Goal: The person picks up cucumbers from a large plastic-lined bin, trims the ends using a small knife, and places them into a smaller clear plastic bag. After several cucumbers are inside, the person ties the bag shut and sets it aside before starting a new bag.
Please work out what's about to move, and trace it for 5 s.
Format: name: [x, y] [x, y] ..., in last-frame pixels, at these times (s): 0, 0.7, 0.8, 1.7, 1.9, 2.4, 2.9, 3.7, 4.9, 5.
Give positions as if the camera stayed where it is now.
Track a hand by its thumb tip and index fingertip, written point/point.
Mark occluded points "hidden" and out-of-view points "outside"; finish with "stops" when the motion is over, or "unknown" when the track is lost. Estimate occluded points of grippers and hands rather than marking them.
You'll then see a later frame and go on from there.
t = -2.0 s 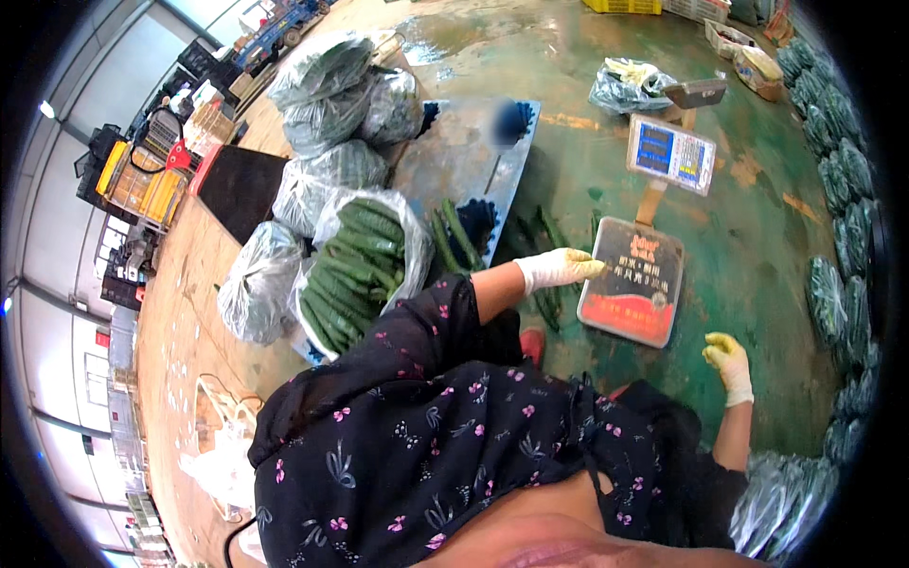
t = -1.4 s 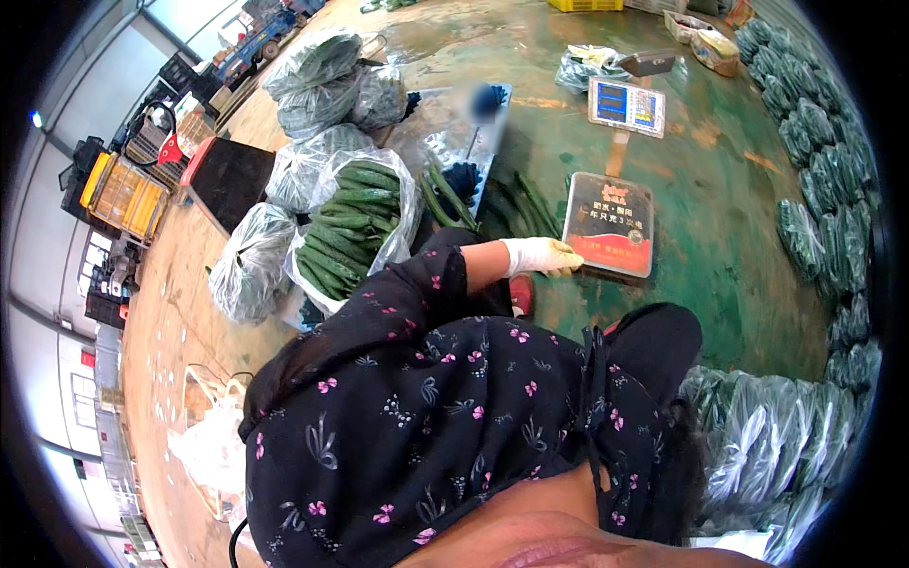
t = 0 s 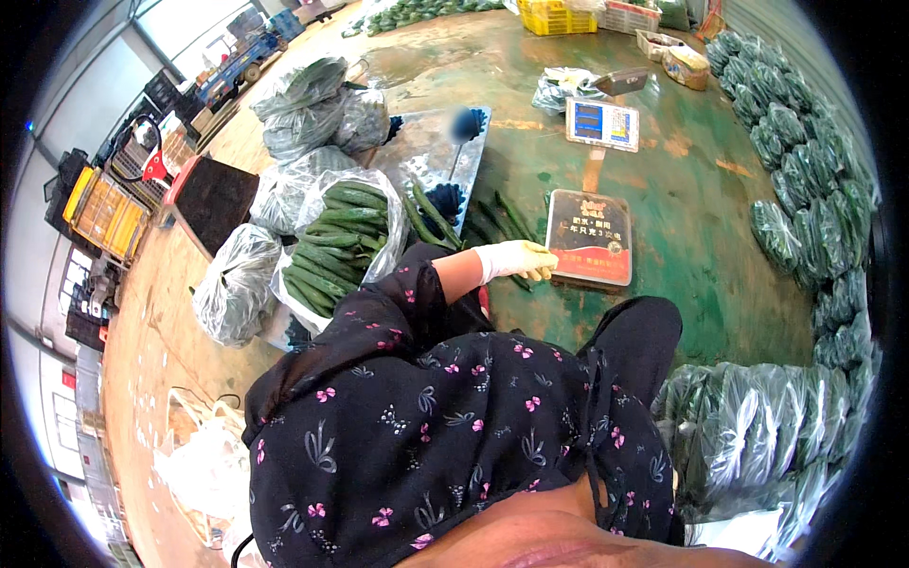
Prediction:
small clear plastic bag: hidden [718, 425] [752, 403] [592, 213] [595, 244] [592, 268] [546, 277] [470, 267] [533, 263] [525, 276]
left hand: [556, 260]/[553, 270] [557, 244]/[561, 257] [562, 240]/[568, 252] [480, 174]/[476, 164] [513, 186]/[543, 200] [555, 257]/[560, 271] [530, 276]/[533, 288] [482, 273]/[495, 270] [456, 270]/[455, 267] [480, 277]/[480, 286]
right hand: [663, 449]/[666, 443] [764, 441]/[774, 426] [808, 410]/[816, 382] [625, 138]/[602, 139] [626, 162]/[608, 162] [613, 220]/[602, 223] [587, 240]/[591, 240] [500, 276]/[510, 280] [597, 223]/[589, 213] [571, 256]/[561, 251]

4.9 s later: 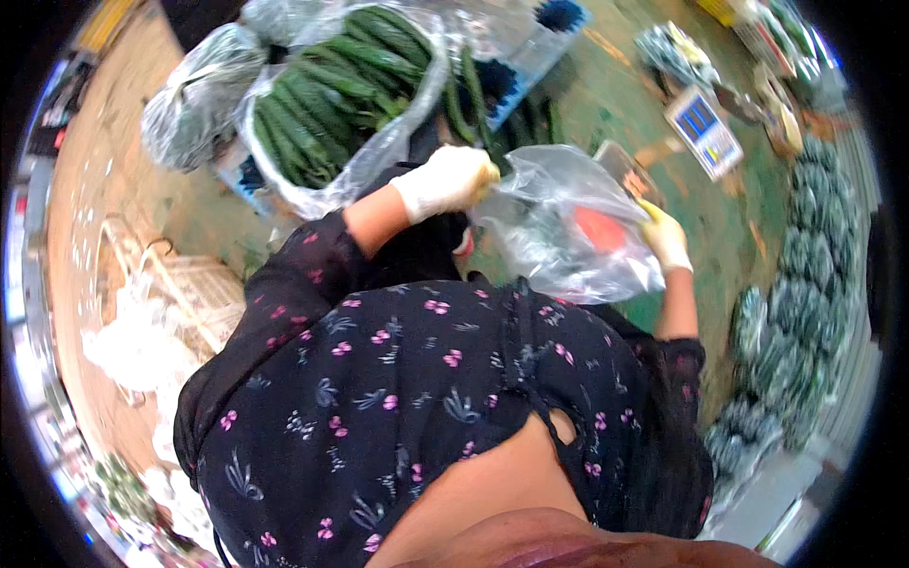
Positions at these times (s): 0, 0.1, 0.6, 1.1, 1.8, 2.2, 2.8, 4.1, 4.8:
small clear plastic bag: [565, 224] [552, 236] [546, 203] [539, 166] [555, 187] [546, 229] [544, 226] [564, 168] [547, 151]
bunch of green cucumbers: [541, 122] [541, 122] [541, 122] [541, 122] [580, 142] [720, 153] [617, 226] [582, 166] [574, 139]
left hand: [484, 191]/[483, 185] [519, 238]/[510, 242] [532, 172]/[533, 199] [536, 182]/[519, 191] [530, 171]/[507, 195] [492, 162]/[502, 180] [532, 110]/[554, 158] [557, 173]/[559, 186] [548, 166]/[547, 175]
right hand: [644, 223]/[642, 204] [599, 231]/[591, 215] [562, 210]/[557, 199] [509, 193]/[543, 169] [571, 172]/[572, 161] [684, 165]/[691, 154] [549, 270]/[564, 217] [571, 175]/[571, 169] [576, 142]/[584, 131]

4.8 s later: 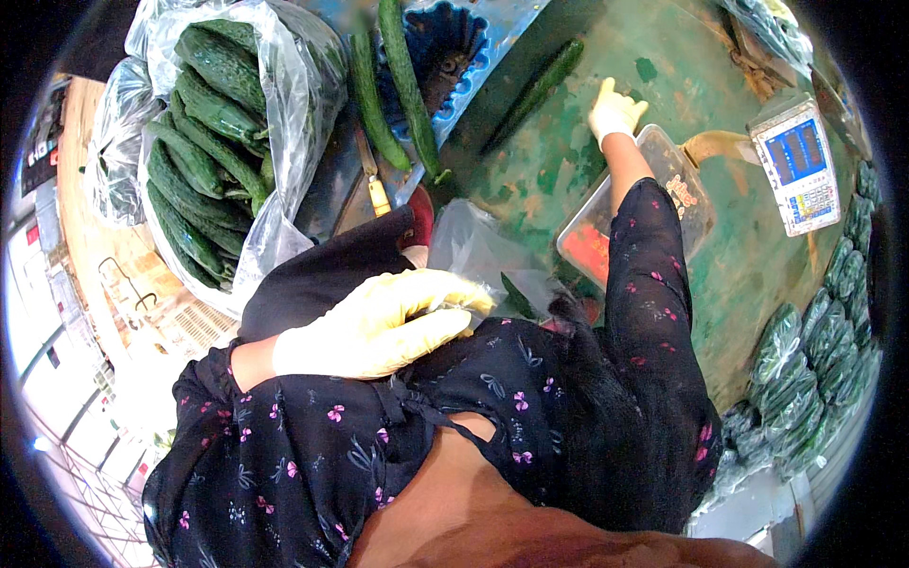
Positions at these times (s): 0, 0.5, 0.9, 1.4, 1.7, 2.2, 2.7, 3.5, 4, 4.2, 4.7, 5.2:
small clear plastic bag: [486, 258] [480, 260] [475, 254] [505, 347] [495, 355] [466, 357] [450, 379] [451, 380] [478, 331] [483, 325] [460, 342] [463, 343]
bunch of green cucumbers: [517, 295] [507, 299] [513, 296] [490, 346] [506, 341] hidden hidden hidden hidden hidden hidden hidden
pair of green cucumbers: [537, 94] [555, 117] [539, 106] [677, 326] [505, 544] [473, 471] [454, 425] [467, 390] hidden hidden hidden hidden
left hand: [464, 327]/[481, 303] [456, 321]/[479, 302] [454, 311]/[477, 303] [460, 295]/[490, 266] [455, 247]/[487, 254] [479, 318]/[497, 323] [404, 260]/[428, 271] [410, 292]/[449, 309] [413, 282]/[452, 246] [472, 287]/[489, 258] [504, 316]/[513, 308] [472, 343]/[495, 305]
right hand: [598, 102]/[611, 85] [570, 92]/[589, 91] [527, 86]/[570, 97] [736, 221]/[734, 153] [528, 361]/[553, 314] [474, 288]/[475, 262] [486, 335]/[486, 296] [474, 328]/[481, 291] [570, 381]/[596, 337] [556, 389]/[574, 342] [302, 197]/[291, 157] [234, 243]/[255, 201]

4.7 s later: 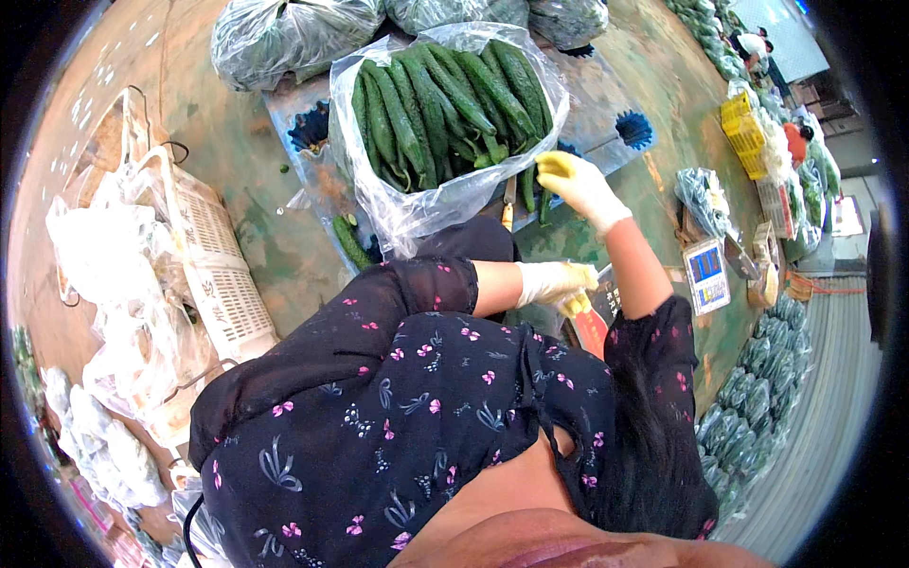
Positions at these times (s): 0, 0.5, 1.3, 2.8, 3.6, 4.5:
small clear plastic bag: [547, 315] [554, 313] [565, 308] [548, 267] hidden hidden
long green cucumber: [430, 114] [422, 99] [570, 116] [573, 167] [581, 163] [581, 163]
left hand: [598, 286]/[596, 287] [590, 290]/[594, 280] [587, 286]/[590, 274] [582, 295]/[582, 297] [566, 306]/[580, 306] [588, 278]/[585, 288]
right hand: [545, 180]/[543, 160] [418, 170]/[443, 161] [609, 194]/[573, 185] [560, 201]/[564, 201] [503, 126]/[537, 92] [580, 123]/[567, 132]

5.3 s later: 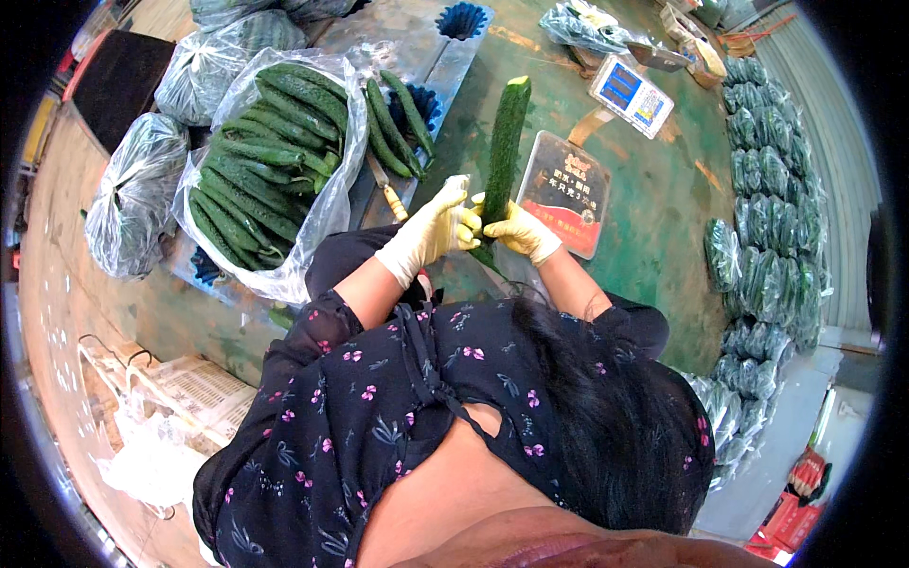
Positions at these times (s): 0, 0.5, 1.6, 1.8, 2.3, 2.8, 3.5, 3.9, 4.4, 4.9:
small clear plastic bag: [494, 270] [492, 261] [460, 260] [457, 257] [458, 243] [456, 264] [434, 271] [442, 273] [442, 267] [449, 250]
cucumber with a cut end: [504, 149] [499, 142] [446, 196] [451, 196] [423, 185] [410, 187] [378, 196] [424, 207] [453, 205] [447, 141]
small wooden-handled knife: [389, 190] [389, 190] [389, 190] [388, 182] [453, 162] [420, 135] [310, 149] [415, 152] [370, 193] [370, 193]
left hand: [462, 189]/[474, 182] [483, 226]/[485, 215] [452, 186]/[440, 173] [458, 198]/[444, 181] [422, 165]/[413, 163] [400, 161]/[396, 161] [340, 167]/[335, 167] [418, 189]/[412, 179] [422, 166]/[425, 169] [422, 176]/[404, 162]
right hand: [489, 230]/[477, 198] [500, 205]/[491, 190] [412, 163]/[400, 156] [398, 214]/[385, 196] [456, 173]/[455, 158] [432, 147]/[420, 125] [340, 110]/[338, 109] [460, 172]/[447, 161] [420, 171]/[408, 171] [473, 190]/[467, 182]

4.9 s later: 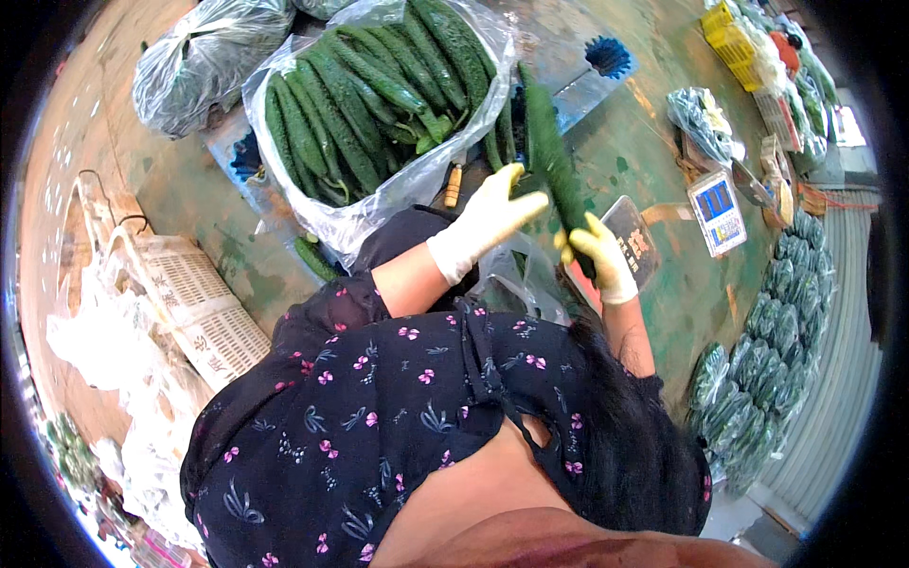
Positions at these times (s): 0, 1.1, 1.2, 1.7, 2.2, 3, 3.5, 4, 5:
small clear plastic bag: [521, 277] [530, 273] [528, 271] [530, 285] [534, 301] [541, 293] [512, 285] [545, 287] [541, 298]
cucumber with a cut end: [557, 168] [543, 109] [541, 109] [572, 138] [620, 230] [543, 299] hidden hidden hidden
curved green cucumber: [491, 146] [491, 146] [491, 146] [491, 146] [491, 146] [491, 146] [494, 127] [617, 161] [546, 288]
left hand: [537, 199]/[518, 171] [529, 244]/[537, 242] [526, 241]/[537, 244] [531, 245]/[526, 236] [531, 238]/[542, 210] [527, 267]/[511, 269] [547, 266]/[540, 276] [544, 221]/[548, 241] [563, 201]/[568, 224]
right hand: [570, 234]/[564, 221] [502, 159]/[512, 139] [500, 157]/[510, 135] [582, 177]/[566, 151] [568, 268]/[570, 237] [559, 219]/[553, 213] [483, 170]/[493, 151] [592, 228]/[574, 183] [541, 322]/[540, 307]

